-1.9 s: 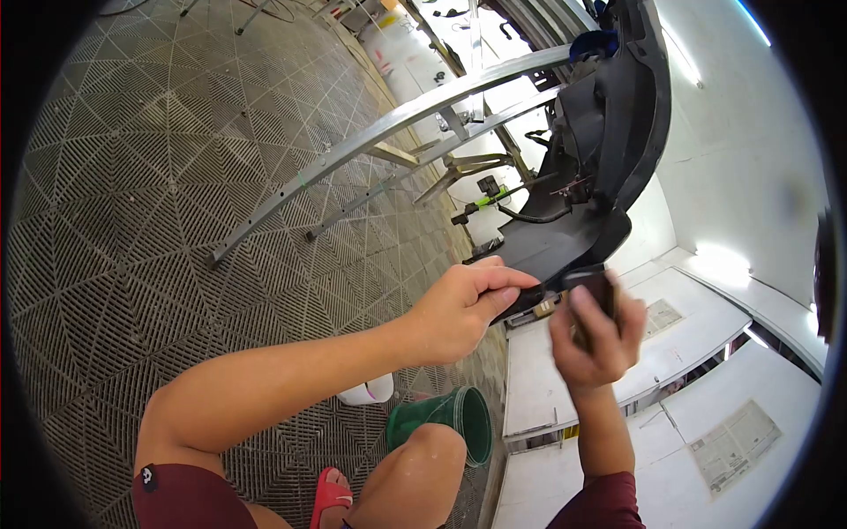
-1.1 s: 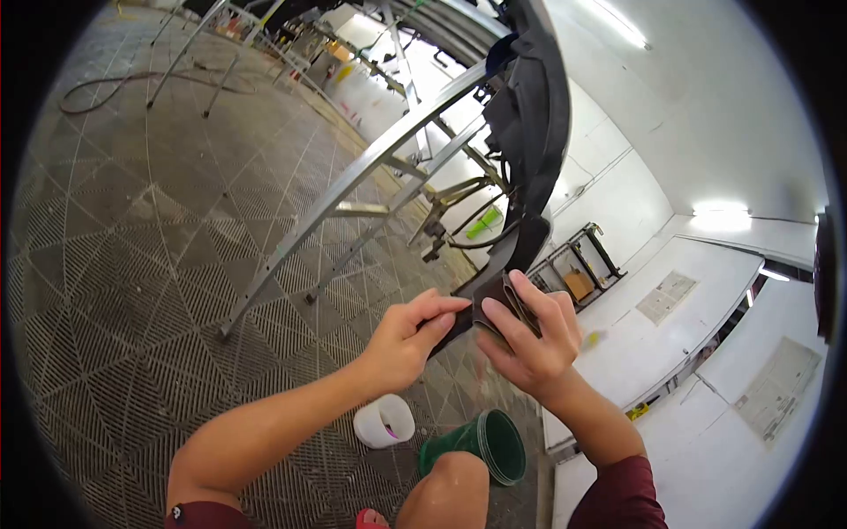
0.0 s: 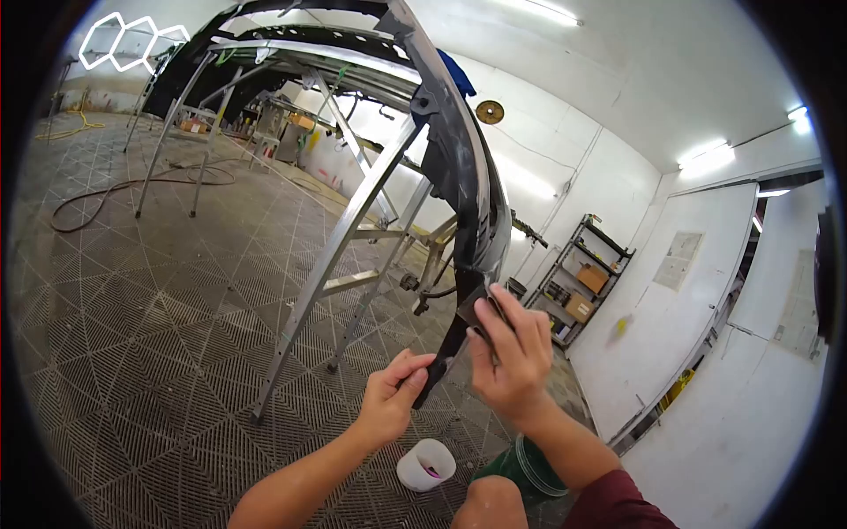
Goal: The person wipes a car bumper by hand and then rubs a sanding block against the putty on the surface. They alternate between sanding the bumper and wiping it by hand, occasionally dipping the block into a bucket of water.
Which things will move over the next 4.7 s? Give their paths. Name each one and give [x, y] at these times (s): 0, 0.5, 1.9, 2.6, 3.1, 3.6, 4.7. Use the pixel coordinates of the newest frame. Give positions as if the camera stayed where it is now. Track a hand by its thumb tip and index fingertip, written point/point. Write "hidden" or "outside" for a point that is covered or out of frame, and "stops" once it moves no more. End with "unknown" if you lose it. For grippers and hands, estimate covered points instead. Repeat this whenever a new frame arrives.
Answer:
black sanding block wrapped in sandpaper: [484, 315] [506, 297] [475, 347] [553, 421] hidden hidden [358, 512]
left hand: [424, 372]/[436, 358] [425, 372]/[437, 358] [424, 368]/[437, 354] [504, 305]/[477, 279] unknown
right hand: [481, 327]/[483, 298] [498, 303]/[499, 274] [480, 351]/[477, 325] [546, 417]/[551, 413] unknown

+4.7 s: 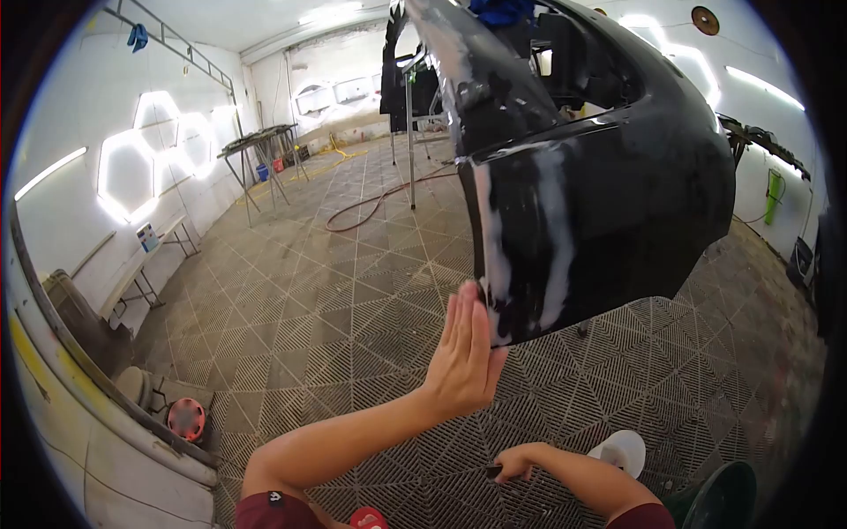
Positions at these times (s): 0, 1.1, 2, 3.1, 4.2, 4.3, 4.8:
black sanding block wrapped in sandpaper: [495, 471] [451, 385] [459, 343] [472, 320] [459, 325] [456, 313] [469, 319]
left hand: [500, 345]/[475, 295] [448, 365]/[446, 370] [471, 338]/[453, 342] [464, 303]/[467, 332] [467, 317]/[455, 329] [463, 320]/[450, 329] [463, 325]/[457, 332]
right hand: [497, 478]/[501, 473] [452, 399]/[460, 376] [577, 309]/[531, 294] [566, 313]/[531, 308] [563, 309]/[526, 282] stops

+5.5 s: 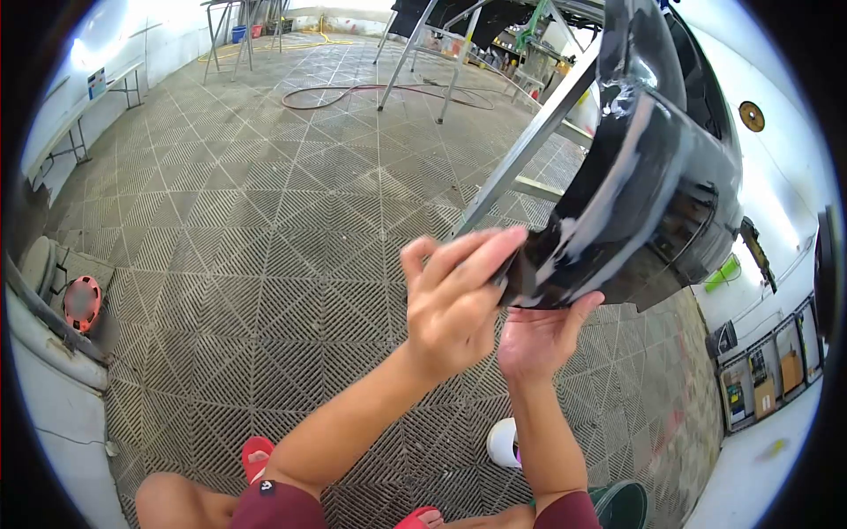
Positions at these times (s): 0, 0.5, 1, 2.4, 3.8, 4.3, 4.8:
black sanding block wrapped in sandpaper: [511, 272] [504, 286] [513, 318] [546, 277] [568, 239] [571, 172] [567, 186]
left hand: [492, 294]/[484, 306] [501, 295]/[492, 309] [515, 302]/[521, 308] [544, 283]/[535, 278] [582, 232]/[564, 230] [583, 184]/[559, 206] [581, 176]/[566, 209]
right hand: [604, 297]/[569, 250] [603, 293]/[566, 257] [606, 297]/[568, 269] [606, 295]/[566, 262] [604, 296]/[563, 284] [599, 298]/[559, 284] [591, 295]/[554, 279]

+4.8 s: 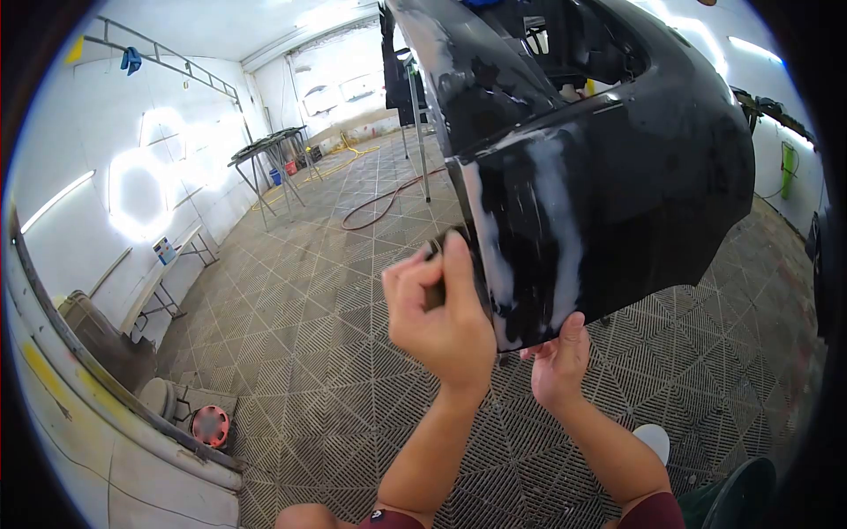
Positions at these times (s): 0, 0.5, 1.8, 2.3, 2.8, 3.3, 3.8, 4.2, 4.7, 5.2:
black sanding block wrapped in sandpaper: [450, 264] [460, 284] [457, 293] [439, 249] [406, 310] [475, 379] [483, 404] [489, 418] [456, 373] [460, 309]
left hand: [457, 252]/[459, 279] [462, 249]/[460, 283] [461, 257]/[456, 282] [448, 239]/[437, 257] [406, 288]/[400, 298] [479, 367]/[456, 344] [475, 286]/[460, 277] [437, 257]/[455, 271] [452, 279]/[477, 274] [461, 296]/[472, 273]
right hand: [577, 312]/[544, 312] [575, 311]/[546, 317] [582, 311]/[544, 308] [581, 312]/[542, 309] [559, 333]/[533, 326] [479, 398]/[491, 370] [474, 397]/[486, 394] [472, 429]/[493, 411] [486, 389]/[426, 344] [485, 320]/[434, 285]

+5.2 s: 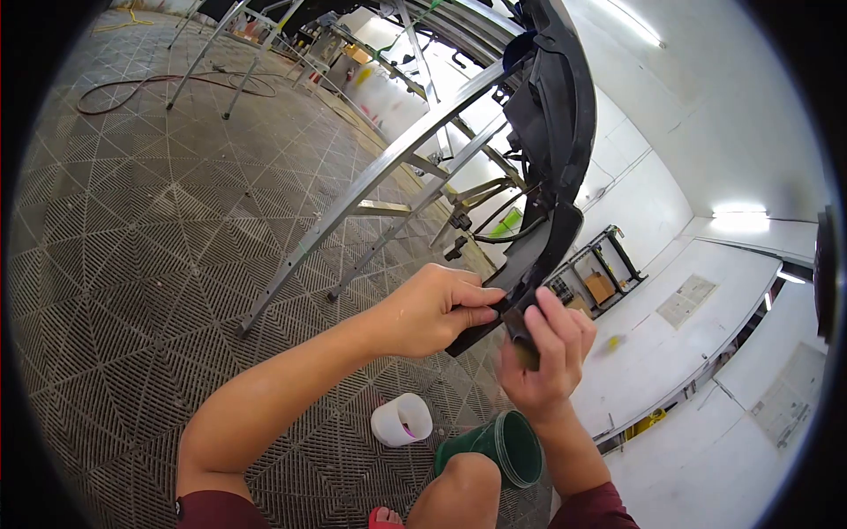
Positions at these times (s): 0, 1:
black sanding block wrapped in sandpaper: [528, 331] [502, 337]

